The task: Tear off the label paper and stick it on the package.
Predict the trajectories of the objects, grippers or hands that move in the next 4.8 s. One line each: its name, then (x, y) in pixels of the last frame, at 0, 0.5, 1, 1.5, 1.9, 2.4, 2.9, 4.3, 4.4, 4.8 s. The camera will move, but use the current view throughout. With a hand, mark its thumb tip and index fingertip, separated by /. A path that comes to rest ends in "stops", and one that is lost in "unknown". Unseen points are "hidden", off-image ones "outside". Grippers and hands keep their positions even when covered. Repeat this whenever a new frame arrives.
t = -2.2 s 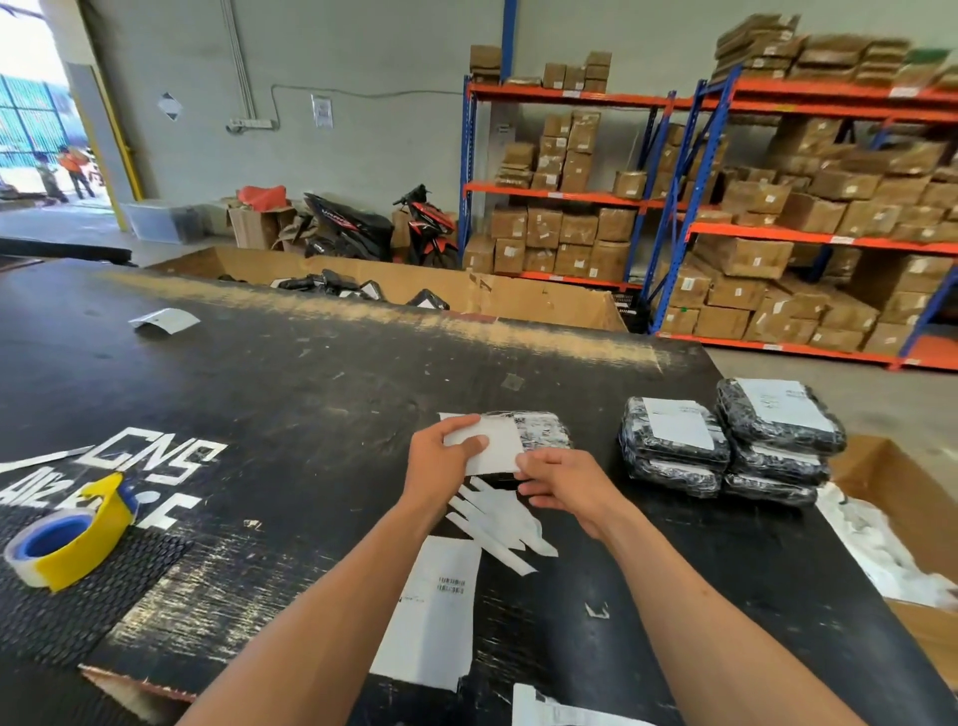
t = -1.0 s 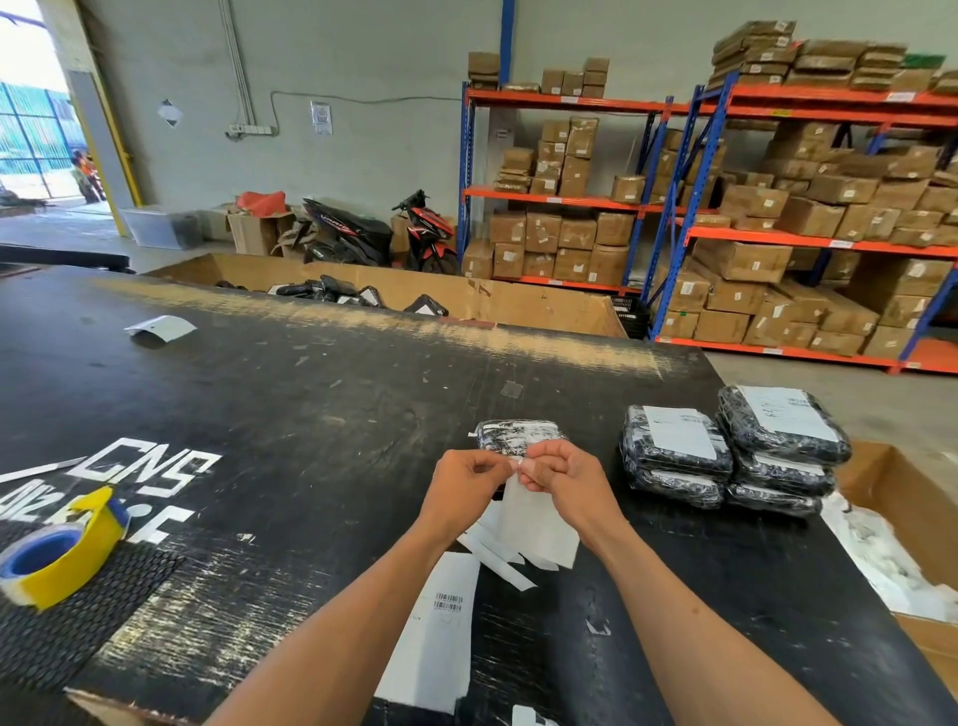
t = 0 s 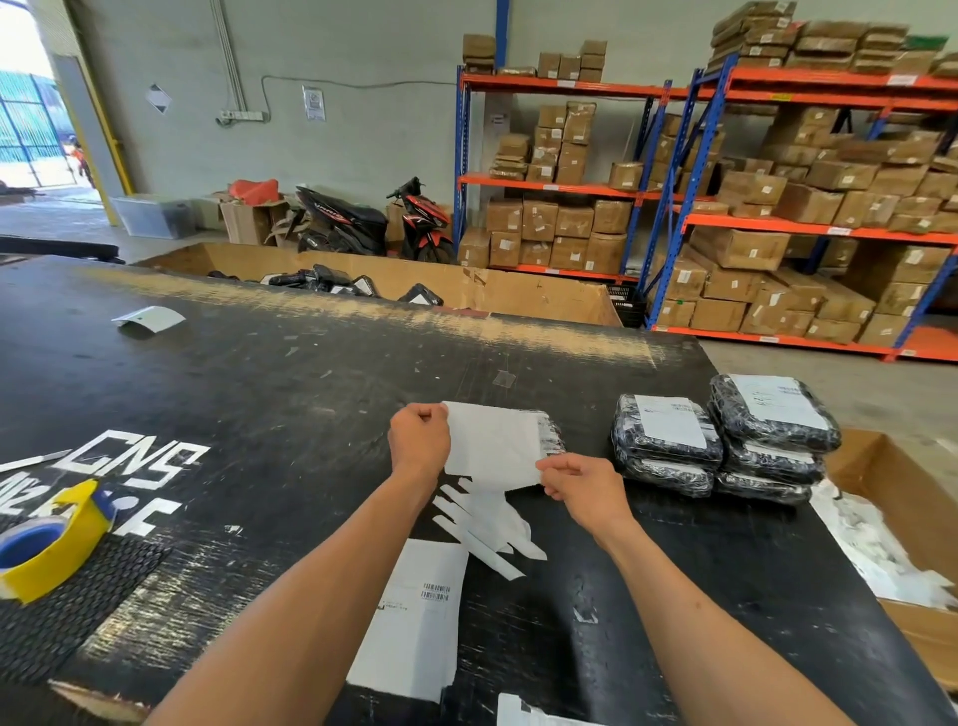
white shipping label: (491, 440) (398, 403) (428, 405) (558, 412) (540, 402) (520, 425) stops
white label backing paper: (506, 469) (514, 485) (518, 554) stops
left hand: (437, 407)/(448, 425) (336, 379)/(348, 390) (406, 377)/(415, 385) (574, 432)/(564, 423) (517, 417)/(515, 408) (497, 433)/(495, 427) (496, 438)/(495, 430) (494, 425)/(495, 433) (494, 426)/(497, 434) (505, 425)/(494, 405)
right hand: (549, 478)/(538, 470) (575, 496)/(562, 500) (530, 497)/(520, 499) (571, 409)/(566, 409) (562, 412)/(556, 407) (539, 442)/(541, 428) (535, 442)/(533, 430) (541, 432)/(543, 431) (542, 433)/(544, 431) (535, 432)/(533, 417)

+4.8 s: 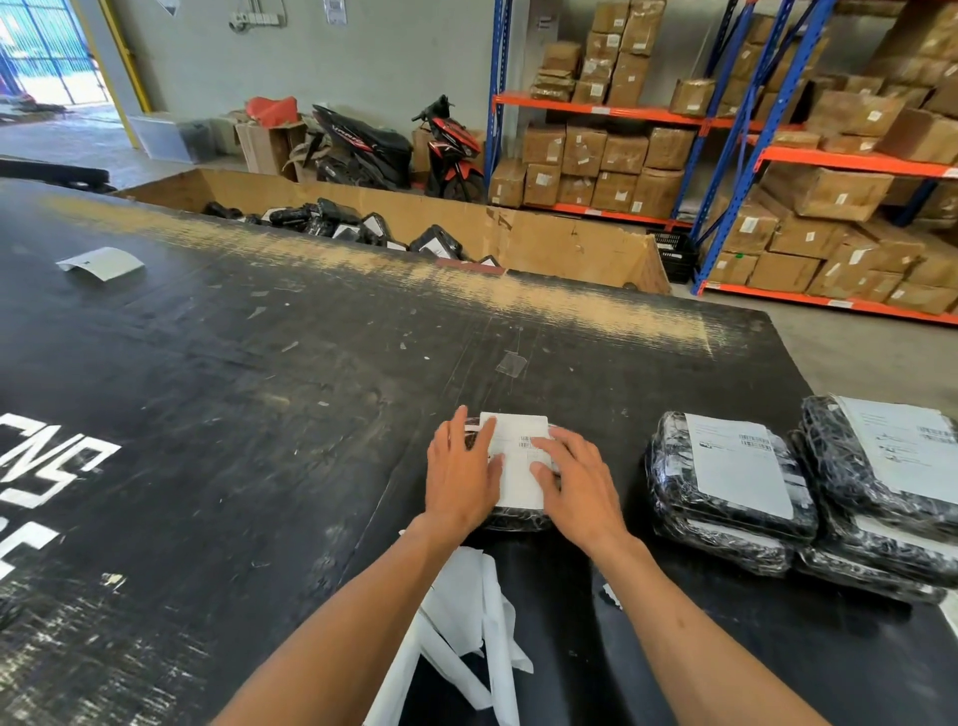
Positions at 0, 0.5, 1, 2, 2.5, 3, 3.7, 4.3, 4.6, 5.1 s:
white shipping label: (515, 460) (511, 461) (510, 464) (519, 465) (513, 462) (514, 463) (517, 468) (549, 420) (685, 397) (743, 419)
black plastic-wrapped package: (510, 477) (510, 477) (510, 477) (510, 477) (509, 475) (510, 472) (517, 477) (544, 433) (686, 412) (747, 434)
left hand: (495, 451)/(484, 418) (493, 448)/(485, 419) (497, 439)/(495, 408) (495, 454)/(485, 423) (488, 459)/(472, 429) (481, 427)/(472, 423) (481, 409)/(465, 418) (525, 398)/(506, 367) (662, 373)/(634, 341) (720, 392)/(697, 368)
right hand: (537, 463)/(536, 438) (541, 455)/(545, 420) (529, 437)/(525, 413) (547, 459)/(549, 430) (541, 451)/(562, 428) (546, 426)/(562, 438) (561, 420)/(565, 436) (577, 410)/(593, 383) (720, 386)/(736, 363) (771, 414)/(778, 393)

